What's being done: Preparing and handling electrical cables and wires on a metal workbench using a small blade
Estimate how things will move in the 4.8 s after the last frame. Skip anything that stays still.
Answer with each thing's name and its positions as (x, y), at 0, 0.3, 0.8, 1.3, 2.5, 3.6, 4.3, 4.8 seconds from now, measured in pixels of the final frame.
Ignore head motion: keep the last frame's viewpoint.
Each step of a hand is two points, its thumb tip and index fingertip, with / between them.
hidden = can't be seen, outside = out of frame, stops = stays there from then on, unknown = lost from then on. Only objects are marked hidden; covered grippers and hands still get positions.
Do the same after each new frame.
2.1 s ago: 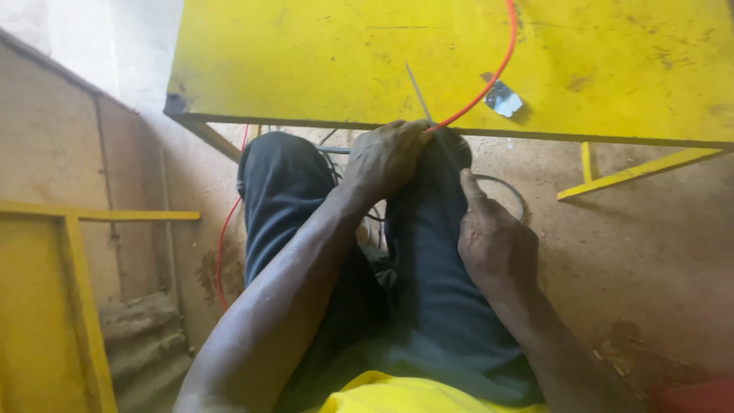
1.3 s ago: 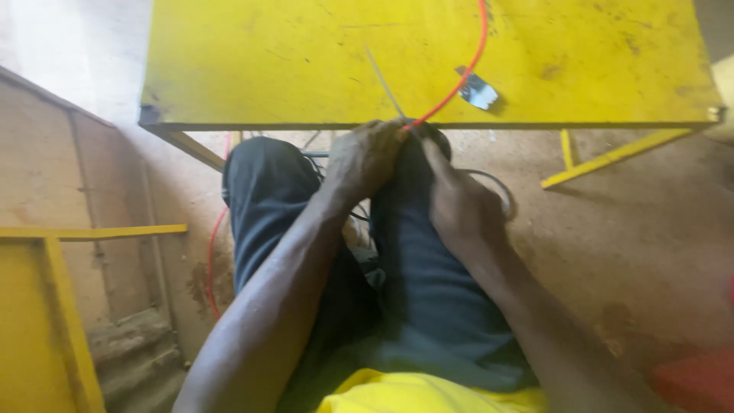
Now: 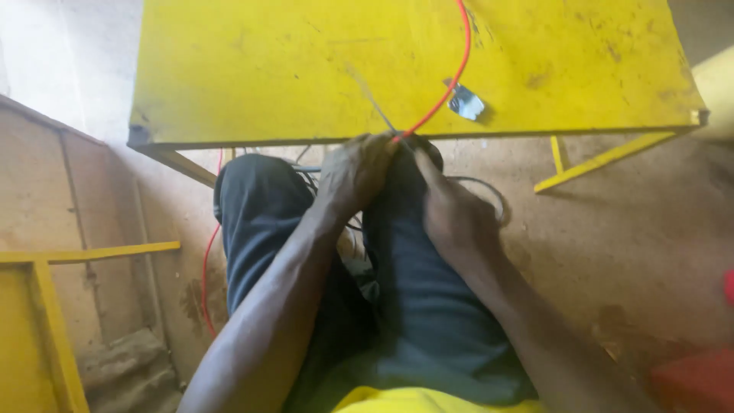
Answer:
hacksaw blade: (388, 123) (361, 94) (375, 92) (385, 121) (373, 97) (403, 116) (399, 122) (406, 127)
red cable: (467, 55) (467, 52) (480, 48) (466, 51) (481, 46) (478, 52) (484, 51) (476, 37)
right hand: (438, 188)/(424, 145) (411, 153)/(395, 117) (419, 160)/(401, 119) (436, 188)/(418, 146) (419, 157)/(401, 120) (442, 190)/(431, 147) (450, 191)/(433, 148) (458, 209)/(443, 166)

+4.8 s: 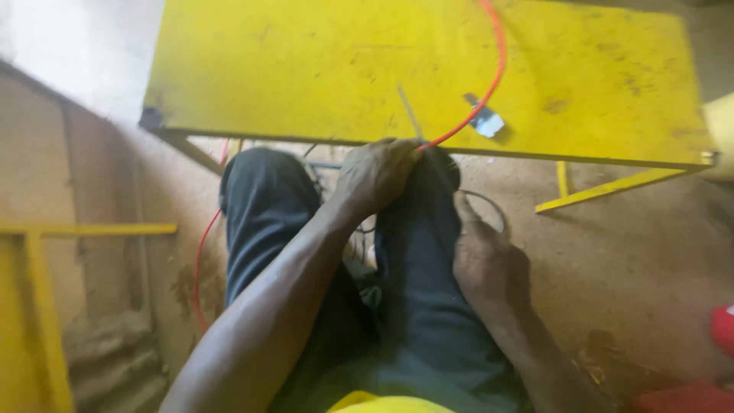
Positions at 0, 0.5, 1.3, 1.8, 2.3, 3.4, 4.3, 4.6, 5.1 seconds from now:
hacksaw blade: (424, 143) (435, 144) (434, 143) (433, 132) (388, 106) (553, 106) (563, 109) stops
red cable: (502, 63) (511, 81) (514, 65) (522, 73) (500, 64) (517, 60) (495, 46) (455, 36) (452, 57)
black cable: (365, 229) (375, 238) (373, 228) (377, 231) (357, 231) (395, 191) (342, 168) (350, 136) (357, 167)
left hand: (426, 152)/(428, 148) (431, 159)/(430, 154) (433, 152)/(432, 153) (442, 163)/(442, 158) (430, 160)/(432, 151) (413, 189)/(412, 169) (360, 154)/(351, 146) (362, 140)/(366, 138) (365, 167)/(361, 142)
right hand: (468, 230)/(457, 186) (464, 215)/(453, 170) (471, 231)/(463, 185) (455, 203)/(449, 163) (440, 183)/(431, 142) (549, 127)/(573, 138) (389, 141)/(406, 148) (385, 156)/(384, 167) (393, 171)/(392, 194)

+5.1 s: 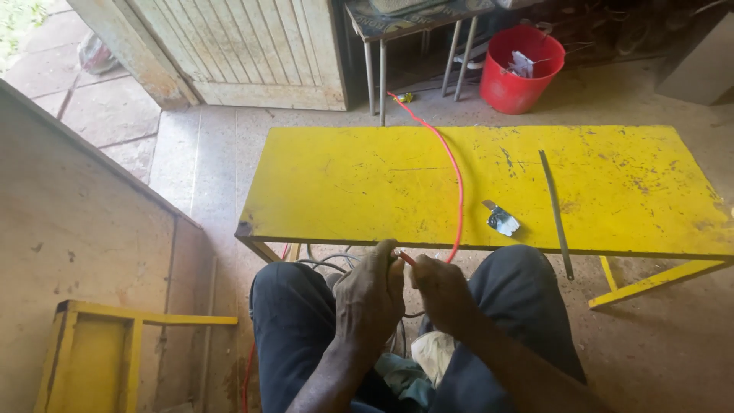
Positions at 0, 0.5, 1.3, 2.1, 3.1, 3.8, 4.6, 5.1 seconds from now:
red cable: (460, 181) (538, 154) (532, 186) (534, 177) (508, 181) (502, 173) (508, 189) (489, 179)
black cable: (391, 262) (328, 266) (411, 336) (407, 328) (393, 317) (394, 328) (395, 339) (358, 286)
left hand: (397, 261)/(395, 242) (416, 285)/(409, 285) (419, 299)/(413, 296) (410, 282)/(411, 272) (391, 264)/(391, 245) (404, 291)/(391, 295) (420, 287)/(412, 291) (394, 323)/(399, 301)
right hand: (422, 264)/(423, 284) (443, 267)/(481, 274) (441, 284)/(481, 295) (442, 263)/(450, 291) (418, 256)/(420, 268) (424, 266)/(439, 268) (432, 269)/(441, 290) (428, 276)/(443, 290)

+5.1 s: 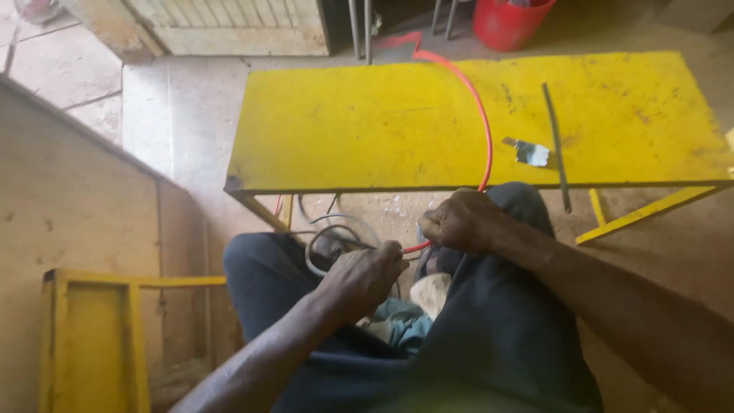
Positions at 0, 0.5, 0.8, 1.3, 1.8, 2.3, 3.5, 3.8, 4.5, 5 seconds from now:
red cable: (486, 124) (494, 124) (476, 137) (479, 132) (449, 127) (490, 126) (479, 132) (455, 130) (452, 129) (475, 124)
black cable: (356, 243) (361, 243) (359, 265) (403, 283) (394, 224) (394, 232) (366, 328) (407, 250) (403, 251) (363, 325)
left hand: (395, 276)/(398, 255) (389, 272)/(390, 265) (396, 210)/(391, 191) (408, 236)/(403, 225) (424, 217)/(394, 185) (420, 241)/(407, 225) (413, 273)/(398, 271) (438, 251)/(420, 243) (431, 251)/(419, 251) (407, 286)/(398, 293)
right hand: (425, 229)/(441, 242) (417, 229)/(436, 236) (408, 221)/(413, 249) (406, 229)/(417, 235) (390, 213)/(394, 216) (417, 202)/(423, 220) (423, 224)/(442, 245) (401, 215)/(415, 240) (402, 217)/(416, 244) (427, 229)/(443, 243)

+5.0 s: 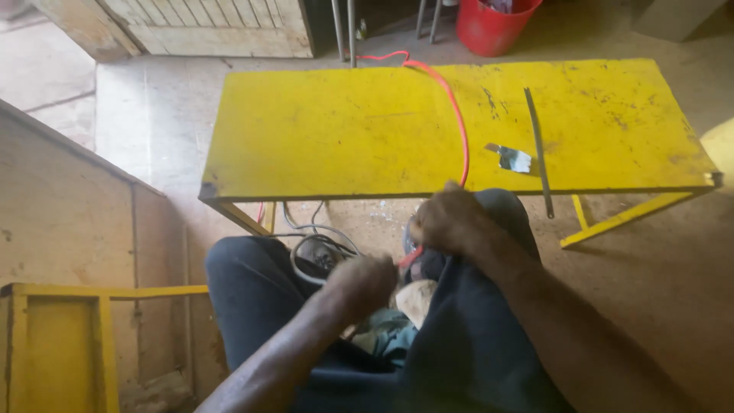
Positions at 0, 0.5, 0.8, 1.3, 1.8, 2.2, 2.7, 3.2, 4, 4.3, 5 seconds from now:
red cable: (461, 120) (464, 118) (453, 117) (426, 127) (451, 123) (449, 128) (470, 123) (508, 134) (507, 143) stops
small blade with paper wrapper: (513, 159) (513, 159) (513, 159) (513, 159) (513, 159) (513, 159) (513, 159) (516, 157) (474, 258) (441, 272) (409, 274)
black cable: (350, 330) (384, 288) (369, 240) (371, 263) (376, 256) (378, 274) (380, 266) (411, 276) (394, 273) (387, 269) (387, 267)
left hand: (394, 289)/(385, 296) (388, 275)/(378, 264) (390, 243)/(383, 243) (408, 301)/(399, 305) (398, 252)/(386, 260) (403, 279)/(391, 278) (414, 271)/(401, 273) (438, 279)/(427, 265) (420, 283)/(403, 261) (412, 280)/(398, 255) (403, 277)/(388, 260)
right hand: (414, 230)/(430, 244) (404, 231)/(426, 247) (383, 219)/(390, 243) (410, 232)/(431, 246) (395, 218)/(408, 245) (404, 210)/(419, 243) (412, 204)/(428, 235) (515, 157)/(524, 144) (489, 267)/(466, 265) (448, 278)/(425, 289) (414, 284)/(409, 283)

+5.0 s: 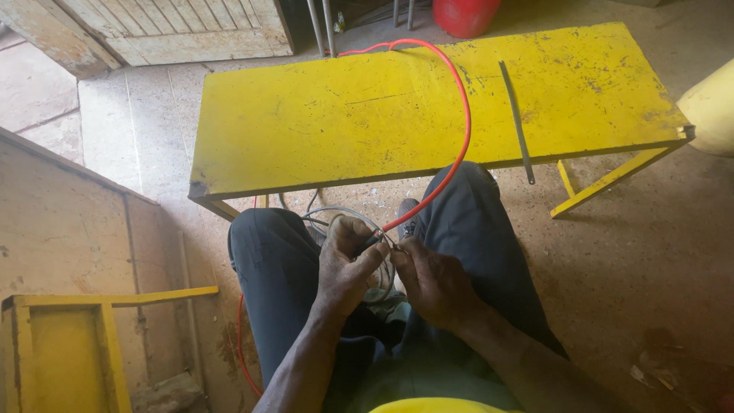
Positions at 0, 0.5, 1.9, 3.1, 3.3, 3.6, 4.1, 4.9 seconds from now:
red cable: (468, 112) (469, 119) (462, 81) (46, 302) (46, 302) (46, 302) (147, 285) (62, 305)
small blade with paper wrapper: (392, 244) (419, 242) (421, 100) (393, 201) (395, 209) (396, 208) (397, 214) (418, 195)
black cable: (372, 241) (373, 254) (423, 300) (360, 254) (364, 227) (386, 244) (393, 250) (413, 219)
left hand: (387, 248)/(372, 235) (399, 260)/(379, 242) (436, 304)/(430, 293) (371, 260)/(361, 255) (369, 223)/(351, 210) (305, 215)/(284, 197) (170, 290)/(194, 292) (196, 264)/(202, 249)
right hand: (398, 253)/(395, 255) (426, 244)/(412, 244) (407, 121)/(391, 136) (382, 214)/(363, 232) (381, 228)/(370, 221) (383, 218)/(370, 226) (394, 212)/(381, 224) (407, 198)/(397, 213)

